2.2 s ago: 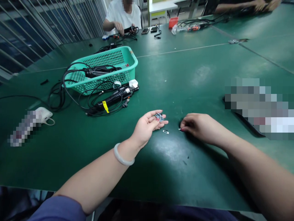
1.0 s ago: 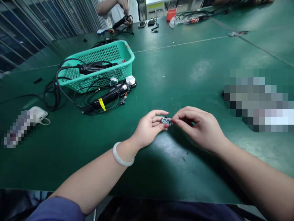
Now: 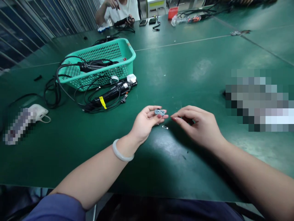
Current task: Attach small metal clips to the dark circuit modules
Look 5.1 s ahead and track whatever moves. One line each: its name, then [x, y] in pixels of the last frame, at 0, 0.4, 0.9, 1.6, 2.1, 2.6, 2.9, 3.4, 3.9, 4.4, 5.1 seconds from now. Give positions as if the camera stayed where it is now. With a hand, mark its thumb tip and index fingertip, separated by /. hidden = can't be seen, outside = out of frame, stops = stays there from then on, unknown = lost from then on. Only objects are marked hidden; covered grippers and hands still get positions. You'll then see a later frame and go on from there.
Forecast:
small dark circuit module: [159, 113] [153, 108] [152, 107] [156, 112] [158, 111] [169, 123] [168, 124] [154, 109] [163, 115] stops
left hand: [163, 115]/[160, 110] [154, 110]/[154, 104] [154, 109]/[153, 104] [159, 113]/[158, 107] [160, 113]/[161, 106] [172, 124]/[171, 118] [172, 125]/[172, 119] [155, 111]/[154, 107] [165, 116]/[164, 111] [169, 119]/[166, 114] [169, 119]/[165, 116]
right hand: [173, 119]/[170, 120] [167, 125]/[165, 127] [163, 125]/[159, 124] [164, 124]/[162, 126] [169, 121]/[166, 126] [176, 119]/[173, 125] [176, 121]/[172, 127] [171, 122]/[167, 122] [174, 115]/[171, 119] [170, 118]/[166, 120] [169, 119]/[169, 124]

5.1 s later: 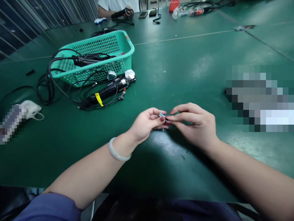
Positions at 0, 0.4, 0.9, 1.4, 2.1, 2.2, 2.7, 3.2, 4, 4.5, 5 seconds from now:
small dark circuit module: [163, 116] [162, 115] [161, 115] [161, 114] [160, 111] [157, 109] [159, 111] [160, 111] [160, 111] [163, 116] [165, 118]
rectangular metal clip: [164, 130] [164, 130] [164, 130] [164, 130] [164, 130] [164, 130] [165, 128] [165, 125] [167, 121] [172, 119] [171, 122]
left hand: [168, 118]/[165, 115] [167, 117]/[161, 113] [165, 116]/[161, 113] [164, 116]/[161, 111] [163, 114]/[158, 107] [161, 112]/[156, 106] [162, 113]/[157, 107] [163, 114]/[159, 108] [163, 114]/[160, 106] [168, 119]/[162, 111] [168, 122]/[163, 114]
right hand: [169, 118]/[168, 123] [168, 120]/[166, 121] [170, 120]/[165, 117] [168, 116]/[165, 115] [169, 117]/[165, 111] [168, 121]/[165, 117] [168, 124]/[165, 128] [169, 126]/[163, 129] [172, 120]/[168, 119] [178, 115]/[176, 119] [176, 119]/[169, 120]

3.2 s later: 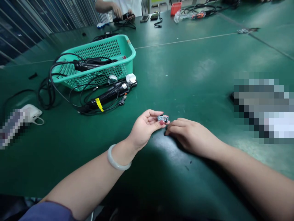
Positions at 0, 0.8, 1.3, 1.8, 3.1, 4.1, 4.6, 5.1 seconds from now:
small dark circuit module: [163, 118] [163, 118] [166, 123] [168, 126] [169, 128] [168, 126] [164, 124] [129, 125]
rectangular metal clip: [168, 133] [169, 128] [175, 126] [174, 129] [172, 127] [168, 126] [164, 124] [145, 139]
left hand: [166, 122]/[161, 115] [166, 121]/[162, 113] [171, 127]/[165, 118] [171, 130]/[166, 121] [175, 134]/[170, 124] [173, 131]/[167, 120] [165, 124]/[164, 117] [127, 124]/[128, 118]
right hand: [172, 134]/[166, 136] [175, 127]/[170, 126] [182, 121]/[179, 126] [179, 126]/[172, 126] [178, 125]/[175, 128] [177, 127]/[171, 124] [173, 126]/[170, 121] [174, 121]/[170, 122]

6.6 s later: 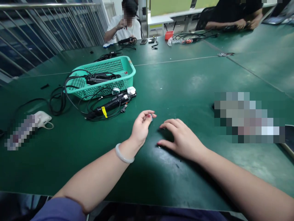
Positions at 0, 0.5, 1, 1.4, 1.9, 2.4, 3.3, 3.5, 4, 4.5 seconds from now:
small dark circuit module: [151, 116] [153, 119] [155, 120] [157, 121] [161, 125] [162, 127] [162, 126] [163, 127] [165, 127] [166, 129]
rectangular metal clip: [159, 147] [163, 128] [165, 132] [165, 132] [165, 132] hidden hidden hidden hidden hidden
left hand: [151, 115]/[153, 114] [152, 115]/[155, 114] [155, 116]/[155, 116] [157, 118]/[157, 117] [163, 123]/[162, 119] [165, 126]/[165, 120] [168, 132]/[167, 122] [169, 132]/[167, 122] [169, 135]/[170, 123] [169, 134]/[167, 125]
right hand: [158, 141]/[159, 130] [164, 129]/[164, 120] [170, 125]/[164, 126] [167, 131]/[165, 132] [168, 125]/[167, 126] [168, 126]/[168, 127] [169, 127]/[167, 125] [168, 128]/[167, 127] [170, 127]/[167, 127] [170, 127]/[167, 127]

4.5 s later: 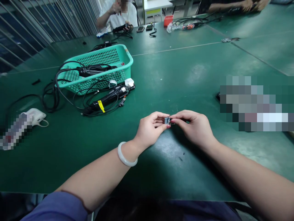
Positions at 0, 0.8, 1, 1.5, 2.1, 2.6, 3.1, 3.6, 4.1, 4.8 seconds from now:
small dark circuit module: [167, 121] [167, 121] [167, 120] [157, 112] [162, 115] [164, 119] [163, 121] [157, 111] [160, 115] [162, 117]
rectangular metal clip: hidden hidden hidden hidden [171, 122] [170, 120] [168, 122] [166, 124] stops
left hand: [171, 126]/[169, 117] [172, 127]/[168, 119] [172, 126]/[168, 118] [162, 117]/[157, 108] [167, 119]/[160, 113] [169, 123]/[164, 114] [174, 129]/[165, 119] [163, 114]/[157, 109] [165, 118]/[160, 112] [168, 120]/[163, 113]
right hand: [172, 119]/[169, 119] [170, 120]/[169, 121] [170, 119]/[169, 119] [172, 123]/[169, 126] [171, 118]/[169, 121] [172, 117]/[170, 117] [167, 122]/[165, 121] [169, 120]/[166, 119] [164, 122]/[166, 125] [166, 122]/[165, 124]

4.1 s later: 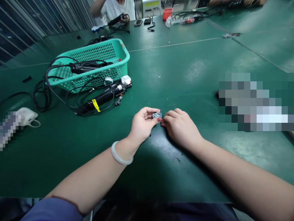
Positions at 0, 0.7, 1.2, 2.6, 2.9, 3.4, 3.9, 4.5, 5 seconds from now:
small dark circuit module: [157, 115] [159, 117] [163, 122] [151, 111] [155, 114] [157, 117] [158, 115] [159, 116] [160, 117]
left hand: [163, 118]/[157, 111] [166, 120]/[161, 112] [168, 124]/[167, 116] [157, 111]/[152, 107] [163, 117]/[154, 112] [168, 122]/[155, 114] [166, 121]/[158, 112] [165, 120]/[159, 115] [165, 122]/[160, 116]
right hand: [162, 121]/[164, 125] [164, 122]/[163, 124] [171, 120]/[168, 125] [159, 126]/[157, 128] [168, 116]/[167, 115] [165, 119]/[162, 119] [165, 118]/[163, 118] [166, 117]/[163, 116] [168, 117]/[163, 116]

